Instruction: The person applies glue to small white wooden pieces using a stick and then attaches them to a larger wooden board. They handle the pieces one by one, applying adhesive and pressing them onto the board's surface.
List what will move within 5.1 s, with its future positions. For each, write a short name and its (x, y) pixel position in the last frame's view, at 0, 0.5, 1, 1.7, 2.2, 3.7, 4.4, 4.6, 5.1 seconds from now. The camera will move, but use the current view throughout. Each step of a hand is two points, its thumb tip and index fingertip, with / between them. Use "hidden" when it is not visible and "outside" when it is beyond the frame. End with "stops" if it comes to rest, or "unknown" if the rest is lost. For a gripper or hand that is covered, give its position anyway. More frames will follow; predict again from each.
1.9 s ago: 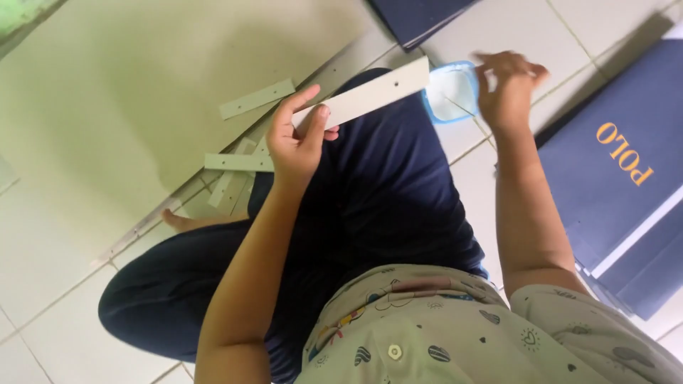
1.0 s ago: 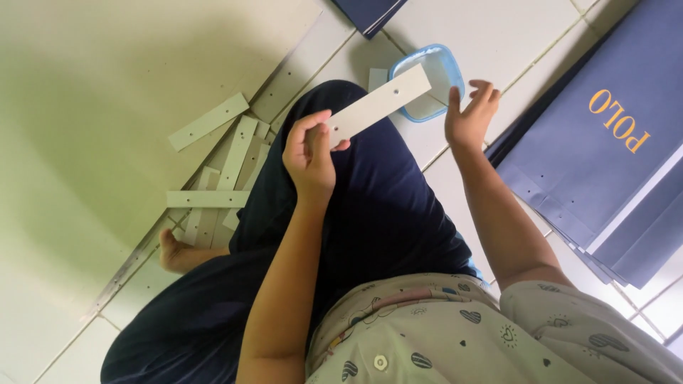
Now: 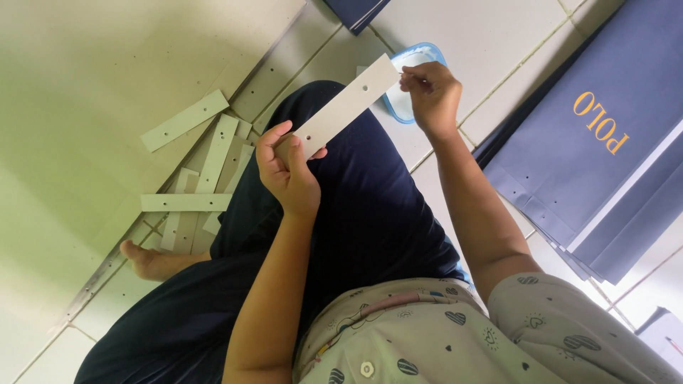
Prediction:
white two-hole strip: (341, 110) (338, 112) (334, 116) (331, 141) (328, 142) stops
thin glue applicator stick: (403, 74) (406, 76) (405, 77) (356, 123) (337, 130) (339, 124) (326, 151) (319, 145) (309, 144)
left hand: (293, 138)/(288, 126) (291, 141)/(287, 127) (290, 144)/(285, 129) (290, 166)/(276, 140) (295, 172)/(275, 145) stops
right hand: (407, 75)/(405, 71) (421, 67)/(415, 70) (415, 66)/(418, 77) (383, 90)/(395, 92) (336, 116)/(345, 123) (349, 99)/(369, 101) (322, 135)/(334, 136) (325, 128)/(339, 121) (314, 127)/(328, 124)

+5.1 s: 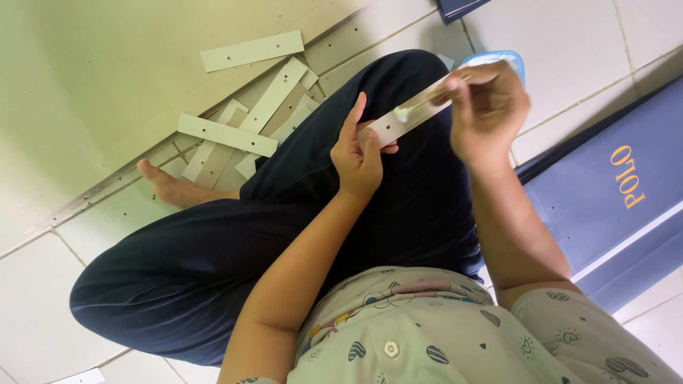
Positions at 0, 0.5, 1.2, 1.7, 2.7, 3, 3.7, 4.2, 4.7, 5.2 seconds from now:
thin glue applicator stick: (431, 98) (456, 81) (433, 124) (419, 131) (451, 88) (464, 81) (436, 110) (462, 107) (445, 127) (434, 125)
right hand: (451, 79)/(457, 84) (496, 56)/(503, 69) (425, 139)/(435, 149) (412, 148)/(426, 156) (474, 67)/(487, 78) (497, 56)/(508, 71) (463, 91)/(471, 100) (469, 100)/(490, 119) (457, 121)/(473, 138) (455, 109)/(468, 122)

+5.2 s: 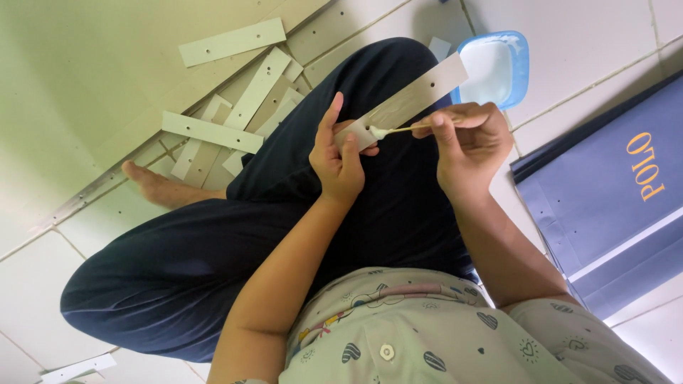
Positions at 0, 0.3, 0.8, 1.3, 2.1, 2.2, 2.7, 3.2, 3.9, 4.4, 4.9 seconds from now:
white two-hole strip: (401, 106) (399, 107) (399, 107) (400, 108) (399, 110) (400, 111) (398, 112) (399, 112) (398, 111) (431, 51) (551, 58)
thin glue applicator stick: (411, 128) (466, 80) (462, 72) (440, 79) (457, 84) (425, 101) (449, 96) (469, 85) (442, 87) (573, 50) (508, 100)
left hand: (346, 133)/(335, 100) (345, 135)/(337, 102) (347, 136)/(338, 102) (347, 135)/(338, 101) (348, 137)/(338, 103) (347, 137)/(337, 104) (345, 139)/(335, 105) (345, 140)/(335, 105) (345, 139)/(335, 106) (372, 88)/(357, 47) (483, 69)/(478, 17)
right hand: (433, 111)/(447, 125) (499, 60)/(509, 79) (502, 43)/(517, 64) (475, 50)/(490, 70) (490, 53)/(501, 74) (444, 76)/(458, 91) (478, 67)/(493, 87) (502, 55)/(518, 76) (468, 61)/(485, 82) (632, 61)/(629, 74) (538, 89)/(562, 89)

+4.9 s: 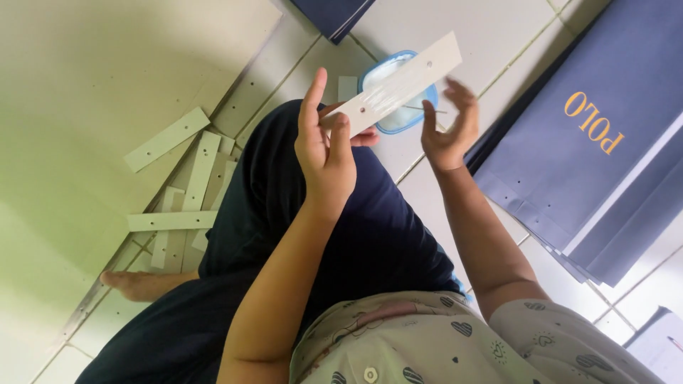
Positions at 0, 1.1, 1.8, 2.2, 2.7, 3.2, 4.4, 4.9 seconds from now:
white two-hole strip: (395, 87) (162, 92) (167, 132) (174, 88) (191, 87) hidden (100, 145) (35, 281)
white two-hole strip: (166, 140) (146, 142) (103, 164) stops
left hand: (340, 115)/(318, 76) (149, 161)/(147, 139) (109, 181)/(120, 165) (195, 153)/(176, 130) (166, 165)/(142, 151) (182, 174)/(152, 160) outside/(53, 236) outside
right hand: (430, 97)/(447, 93) (199, 56)/(194, 56) (192, 103)/(193, 109) (169, 82)/(166, 81) (214, 82)/(202, 82) (232, 96)/(228, 97) (138, 97)/(147, 92) (76, 205)/(122, 180)

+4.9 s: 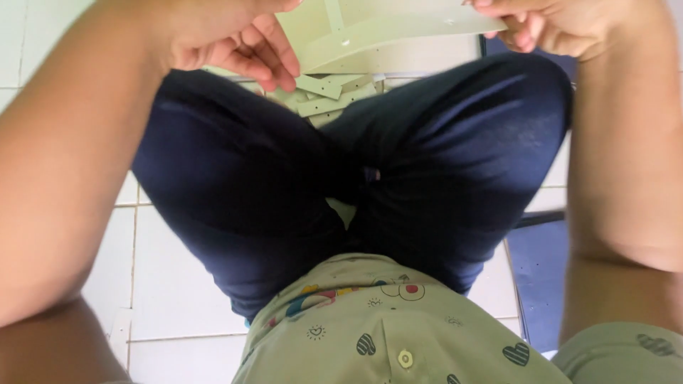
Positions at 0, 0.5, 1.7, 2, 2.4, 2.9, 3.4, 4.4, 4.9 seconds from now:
white two-hole strip: (400, 29) (390, 144) (347, 42) (344, 58) (344, 69) stops
large beige board: (347, 23) (347, 23) (347, 23) (347, 23) (347, 23) (347, 23) (305, 5) (299, 0) (300, 6)
left hand: outside/(296, 73) (316, 107)/(304, 155) (317, 62)/(321, 73) (316, 84)/(309, 81) (322, 103)/(317, 95) (346, 131)/(343, 110) (344, 139)/(347, 114) (324, 132)/(335, 111) (326, 136)/(333, 115)
right hand: (481, 7)/(499, 12) (450, 123)/(446, 127) (389, 68)/(391, 71) (380, 95)/(379, 91) (384, 105)/(379, 98) (394, 124)/(390, 126) (389, 131)/(384, 131) (386, 130)/(378, 126) (383, 128)/(389, 130)

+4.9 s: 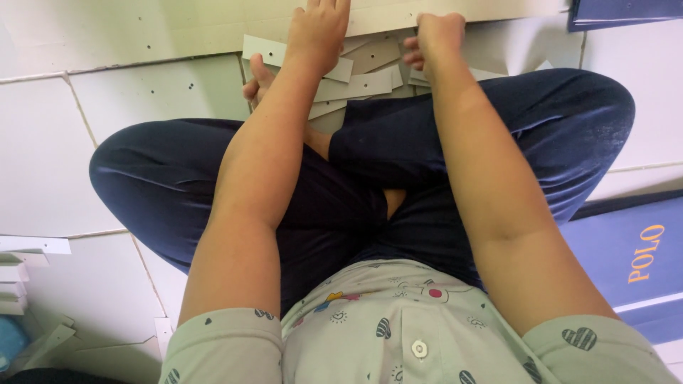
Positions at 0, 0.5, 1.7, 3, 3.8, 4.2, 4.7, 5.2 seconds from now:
large beige board: (277, 18) (272, 10) (260, 3) outside outside outside outside outside
left hand: (330, 37)/(342, 0) (340, 45)/outside (315, 25)/outside (329, 25)/outside (323, 26)/(346, 10) (324, 28)/(347, 10) stops
right hand: (427, 26)/(434, 23) (433, 42)/(413, 0) (373, 32)/(373, 26) (378, 7)/(368, 15) (376, 6)/(377, 18) (374, 6)/(376, 21) (373, 6)/(374, 18) (371, 7)/(370, 14)

